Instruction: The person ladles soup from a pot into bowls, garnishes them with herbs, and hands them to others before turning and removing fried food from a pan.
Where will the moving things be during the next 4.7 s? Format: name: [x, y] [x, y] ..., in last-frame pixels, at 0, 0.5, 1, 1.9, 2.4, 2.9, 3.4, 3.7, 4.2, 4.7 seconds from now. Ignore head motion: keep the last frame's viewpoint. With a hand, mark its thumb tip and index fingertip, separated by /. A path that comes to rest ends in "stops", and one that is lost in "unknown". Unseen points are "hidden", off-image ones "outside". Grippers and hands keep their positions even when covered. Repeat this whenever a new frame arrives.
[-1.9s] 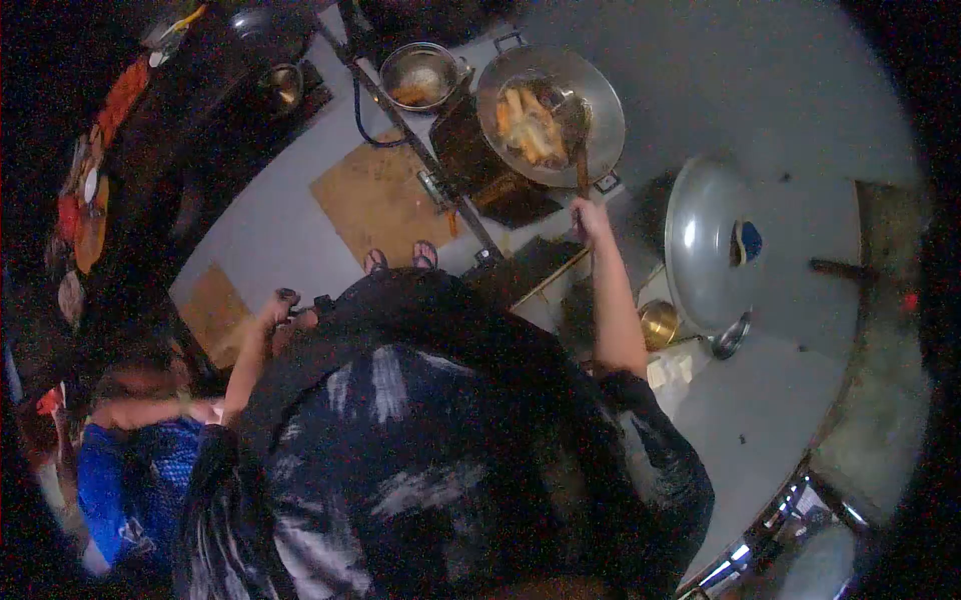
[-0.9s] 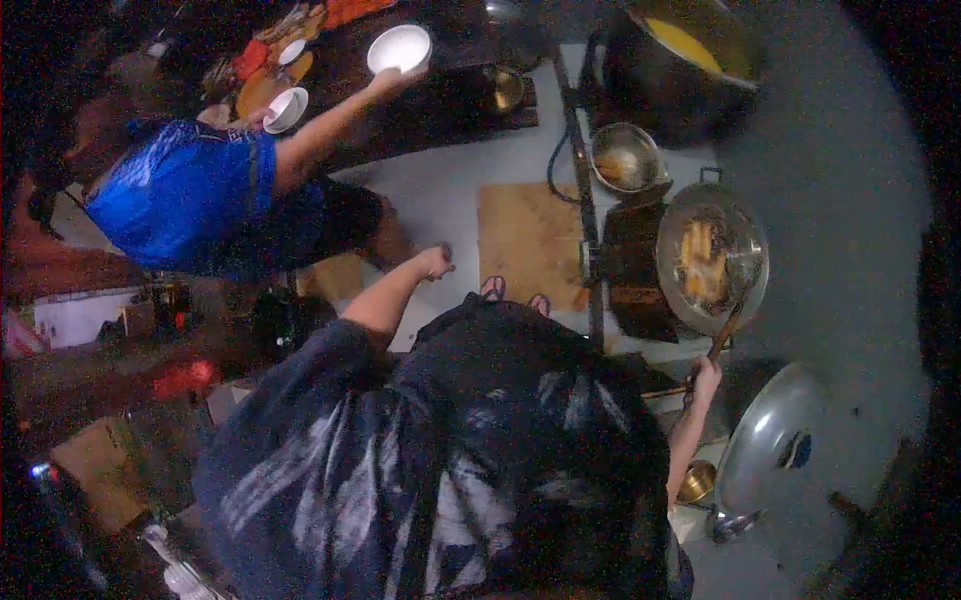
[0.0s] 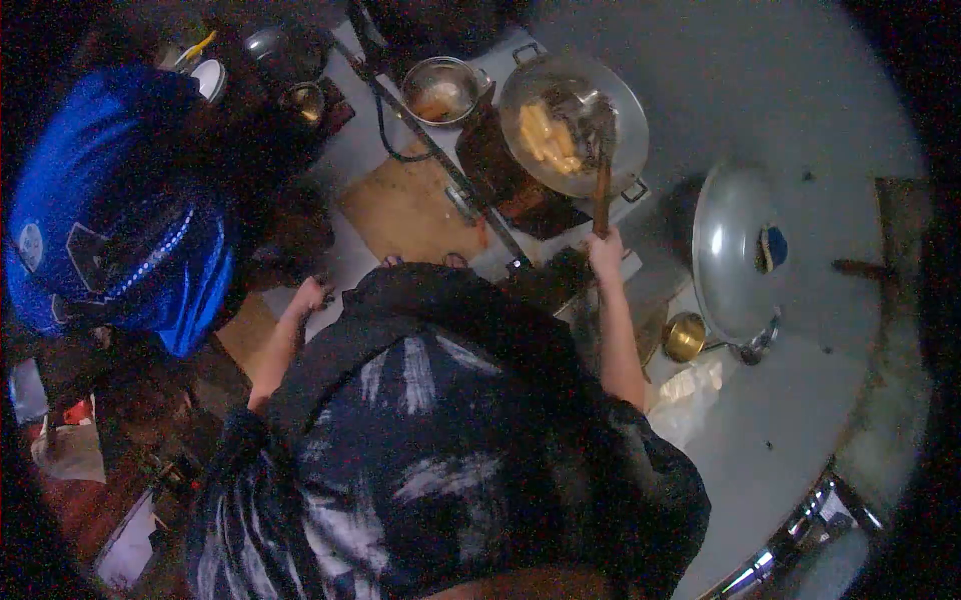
wire skimmer with wooden handle: [605, 165] [576, 178] [542, 151] hidden hidden hidden hidden hidden outside outside
white soup bowl: [207, 81] [207, 81] [207, 81] [213, 47] outside outside outside outside outside outside
left hand: [333, 282]/[332, 278] [311, 184]/[310, 181] [216, 88]/[218, 101] [203, 66]/[200, 70] outside outside outside outside outside outside
right hand: [585, 234]/[590, 231] [527, 208]/[534, 209] [461, 114]/[481, 106] outside outside outside outside outside unknown

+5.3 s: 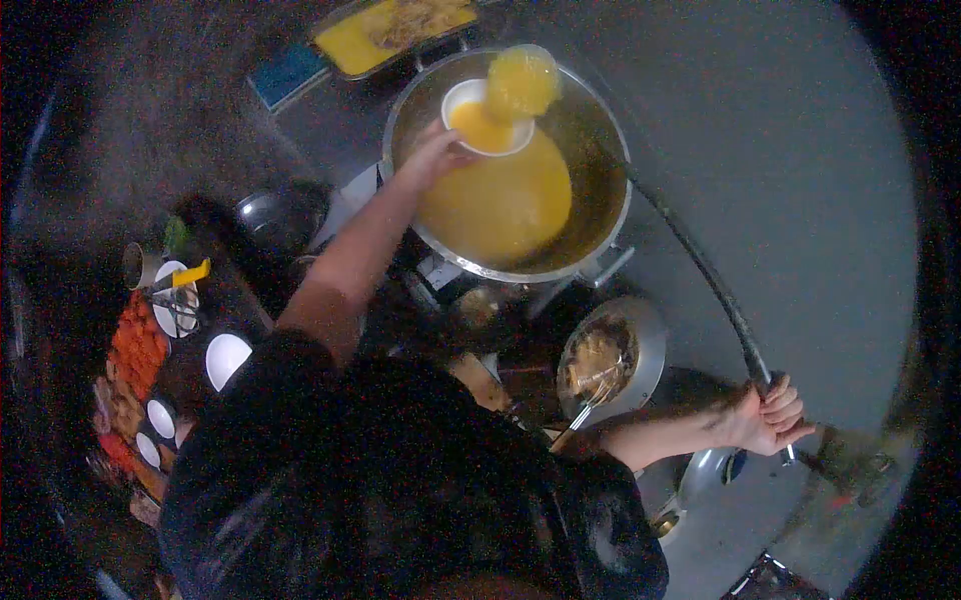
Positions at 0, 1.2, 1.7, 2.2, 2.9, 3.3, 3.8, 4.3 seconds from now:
long-handled soup ladle: [670, 223] [328, 227] [429, 154] [431, 194] [582, 208] [629, 208] [645, 186] [580, 206]
white soup bowl: [486, 118] [187, 411] [206, 392] [201, 386] stops
white soup bowl: [228, 361] [228, 361] [228, 361] [250, 337] [310, 122] [445, 112] [464, 88] [401, 105]
left hand: [458, 129]/[462, 114] [189, 440]/[186, 429] [214, 401]/[215, 393] [261, 353]/[261, 346] [283, 155]/[289, 149] [428, 126]/[418, 108] [438, 108]/[437, 96] [377, 119]/[376, 103]
right hand: [812, 424]/[778, 429] [296, 178]/[308, 181] [425, 122]/[421, 111] [456, 202]/[494, 214] [707, 261]/[679, 277] [767, 374]/[736, 376] [749, 387]/[725, 380] [708, 266]/[680, 282]

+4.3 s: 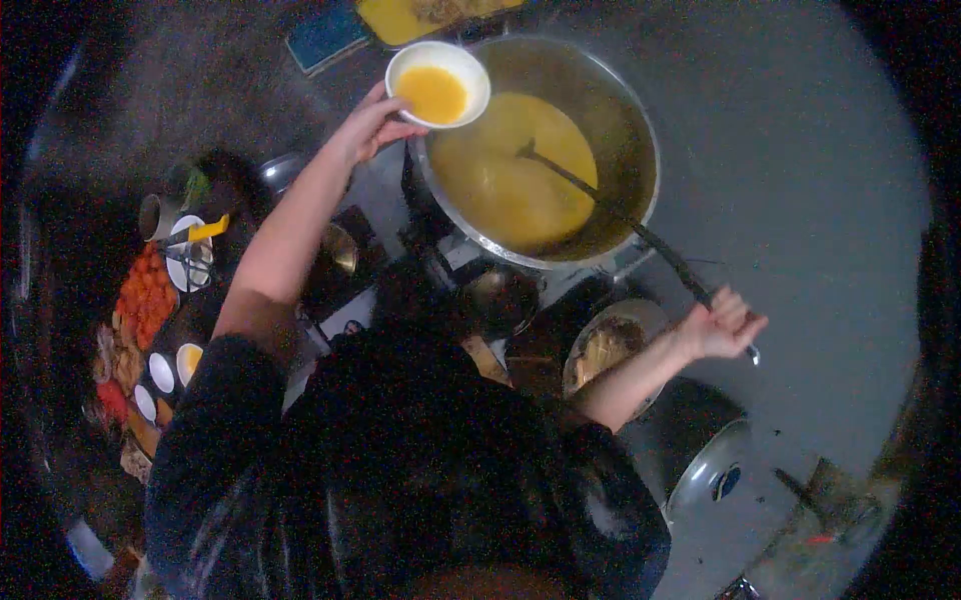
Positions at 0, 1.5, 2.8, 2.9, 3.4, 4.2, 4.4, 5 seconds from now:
long-handled soup ladle: [634, 226] [387, 118] hidden hidden hidden hidden hidden hidden
white soup bowl: [191, 363] [191, 363] [181, 349] stops
white soup bowl: [437, 84] [263, 296] [238, 314] stops
small metal herb spoon: hidden hidden [166, 217] [149, 254] [153, 223] [167, 237] [193, 307] hidden
left hand: [407, 95]/[408, 77] [226, 343]/[222, 328] [185, 375]/[186, 369] stops
right hand: [765, 316]/[733, 330] [347, 86]/[378, 77] [167, 207]/[169, 205] [152, 247]/[151, 247] [156, 216]/[155, 211] [162, 219]/[159, 220] [202, 287]/[197, 290] [149, 220]/[152, 215]

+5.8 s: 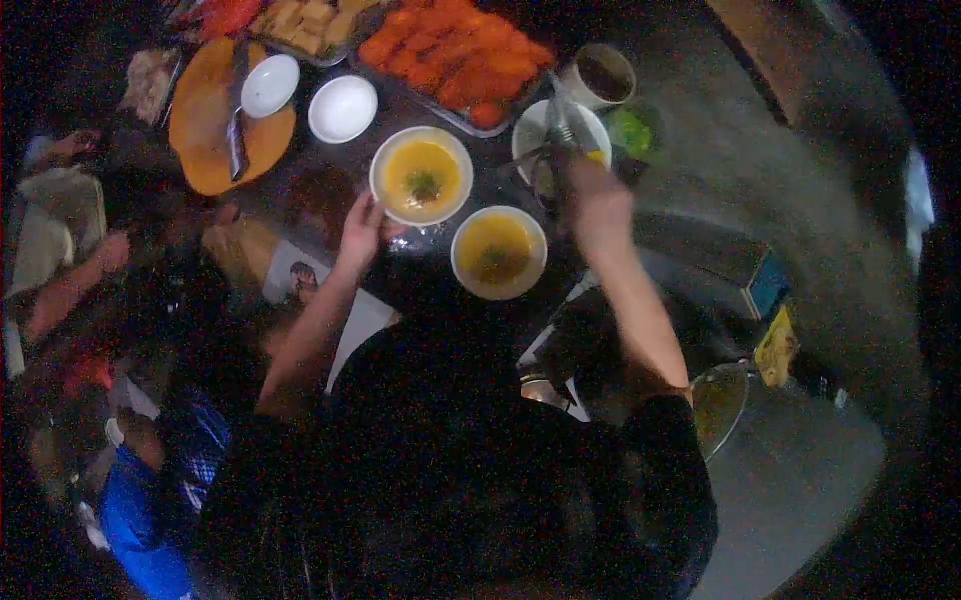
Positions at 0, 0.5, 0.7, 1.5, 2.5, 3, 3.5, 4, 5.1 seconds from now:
wire skimmer with wooden handle: hidden hidden hidden hidden hidden hidden [460, 531] [460, 531] [428, 599]
white soup bowl: [420, 175] [422, 176] [423, 175] [419, 182] [109, 371] hidden hidden hidden hidden
white soup bowl: [499, 252] [499, 252] [499, 252] [499, 252] [403, 271] [95, 171] hidden hidden hidden
small seasoning spoon: [526, 162] [625, 95] [638, 110] [611, 106] hidden hidden hidden hidden hidden
batch of fried rolls: hidden hidden hidden hidden hidden hidden [501, 520] [501, 520] [454, 555]
left hand: [384, 198]/[382, 187] [384, 197]/[380, 184] [385, 197]/[378, 184] [386, 187]/[386, 175] [123, 419]/[131, 404] [239, 407]/[236, 394] [217, 349]/[238, 347] [233, 485]/[250, 481] [222, 531]/[221, 515]
right hand: [571, 178]/[569, 161] [645, 101]/[643, 99] [670, 134]/[664, 126] [631, 120]/[635, 118] [438, 307]/[437, 297] [76, 225]/[95, 229] [321, 445]/[332, 436] [400, 512]/[402, 507] [394, 597]/[392, 597]

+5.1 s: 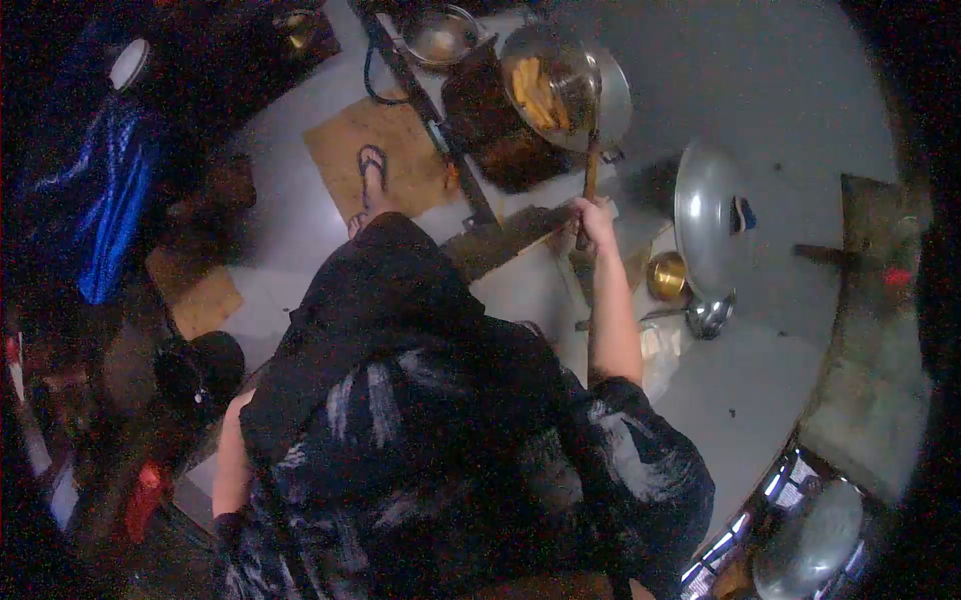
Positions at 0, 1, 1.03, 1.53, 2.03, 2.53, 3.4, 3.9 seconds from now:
wire skimmer with wooden handle: [593, 132] [574, 108] [576, 107] [588, 125] [620, 106] [590, 113] [590, 101] [604, 89]
batch of fried rolls: [539, 94] [530, 88] [529, 88] [538, 88] [551, 88] [537, 86] [549, 78] [546, 87]
left hand: [287, 390]/[286, 380] [248, 306]/[243, 298] [248, 302]/[243, 294] [272, 304]/[263, 295] [269, 322]/[261, 317] [250, 324]/[249, 325] [259, 316]/[256, 314] [260, 295]/[259, 295]
right hand: [578, 197]/[580, 203] [566, 154]/[570, 157] [566, 156]/[570, 159] [587, 184]/[590, 189] [598, 138]/[602, 142] [582, 150]/[586, 154] [592, 156]/[596, 161] [602, 135]/[606, 143]

